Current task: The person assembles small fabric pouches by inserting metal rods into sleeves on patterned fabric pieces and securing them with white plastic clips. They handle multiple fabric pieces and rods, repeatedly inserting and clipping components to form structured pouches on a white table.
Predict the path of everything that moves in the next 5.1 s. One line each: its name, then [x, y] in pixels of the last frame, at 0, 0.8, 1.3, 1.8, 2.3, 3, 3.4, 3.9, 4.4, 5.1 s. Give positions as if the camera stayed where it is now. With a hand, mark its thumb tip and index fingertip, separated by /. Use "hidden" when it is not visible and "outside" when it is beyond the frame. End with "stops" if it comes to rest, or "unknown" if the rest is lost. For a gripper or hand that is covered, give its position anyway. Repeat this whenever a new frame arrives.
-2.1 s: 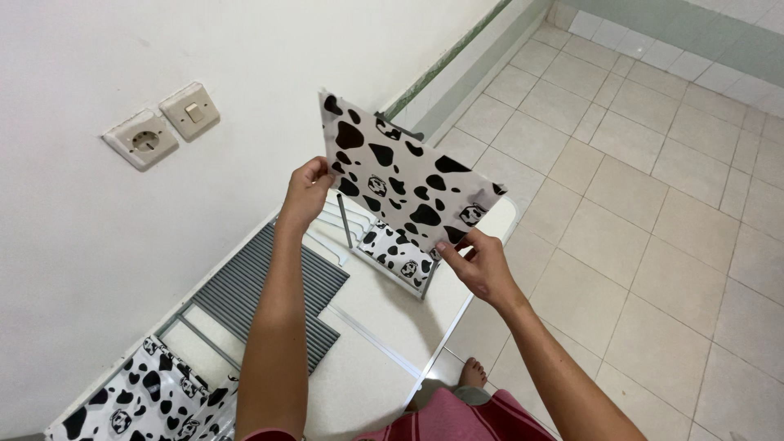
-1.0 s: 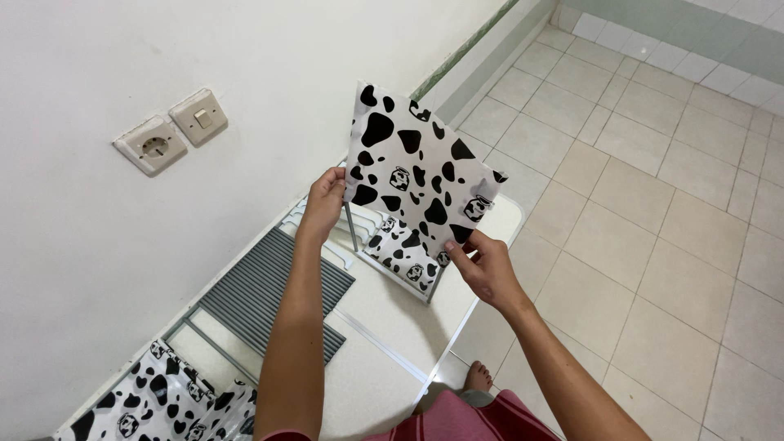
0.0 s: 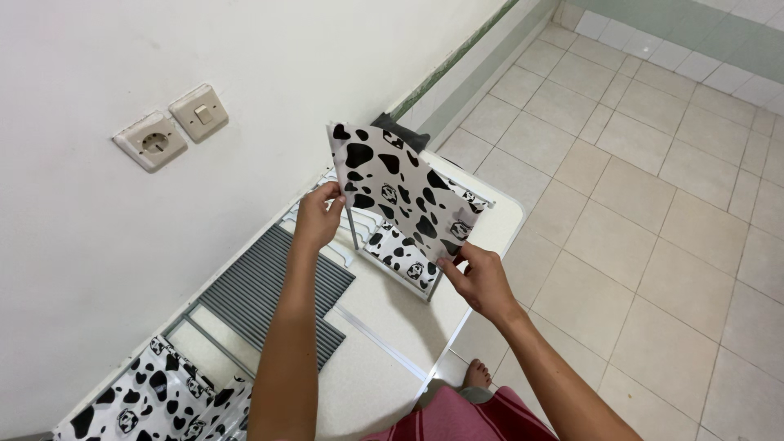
cow-print fabric panel: [404, 196] [396, 232] [397, 236] [394, 246] [394, 255] [394, 254] [392, 270] stops
left hand: [343, 197]/[345, 191] [348, 217]/[350, 208] [353, 201]/[351, 196] [350, 218]/[348, 214] [351, 229]/[350, 224] [353, 233]/[349, 218] [307, 264]/[315, 276] [282, 361]/[283, 359] [278, 403]/[281, 398] [286, 388]/[291, 383]
right hand: [439, 262]/[446, 262] [433, 275]/[440, 272] [441, 264]/[449, 263] [435, 278]/[442, 273] [435, 286]/[444, 285] [431, 290]/[445, 274] [413, 279]/[421, 279] [343, 301]/[347, 301] [352, 289]/[357, 288] [332, 287]/[333, 293]

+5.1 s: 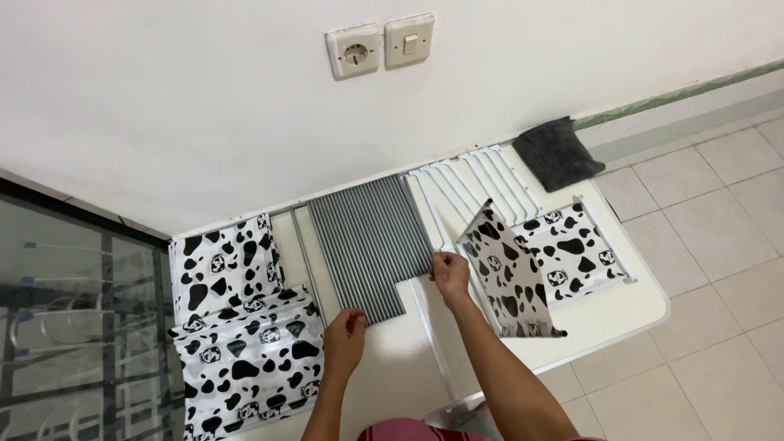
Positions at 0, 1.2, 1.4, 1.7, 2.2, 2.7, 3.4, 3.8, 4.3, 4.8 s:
gray metal rod: [419, 220] [721, 244] [689, 228] [680, 194] [659, 161] [646, 167] [644, 169] [642, 169] [622, 189] [648, 182]
left hand: [360, 317]/[364, 315] [642, 251]/[645, 254] [641, 255]/[637, 255] [648, 232]/[640, 231] [650, 177]/[638, 175] [639, 181]/[629, 178] [640, 179]/[630, 179] [638, 180]/[627, 178] [617, 204]/[600, 200] [613, 226]/[593, 211]
right hand: [435, 255]/[432, 261] outside outside [758, 159]/[745, 152] [713, 134]/[712, 131] [694, 141]/[691, 141] [686, 144]/[682, 141] [687, 145]/[681, 144] [677, 165]/[675, 165] [680, 171]/[677, 175]

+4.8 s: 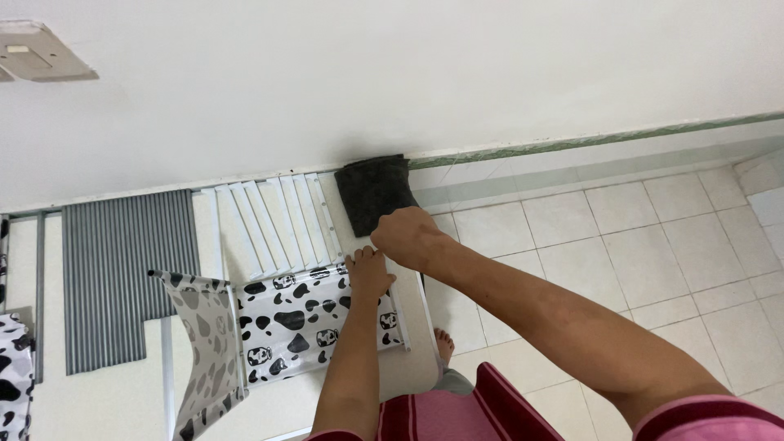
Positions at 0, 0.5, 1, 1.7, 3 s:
gray metal rod: [380, 249] [383, 246] [385, 247] [363, 269] [317, 235]
left hand: [392, 279]/[380, 259] [391, 278]/[378, 259] [391, 279]/[379, 257] [343, 258]/[337, 260] [92, 325]/[105, 318]
right hand: [401, 244]/[400, 248] [401, 246]/[400, 244] [404, 243]/[403, 244] [346, 249]/[349, 246] [189, 290]/[200, 293]

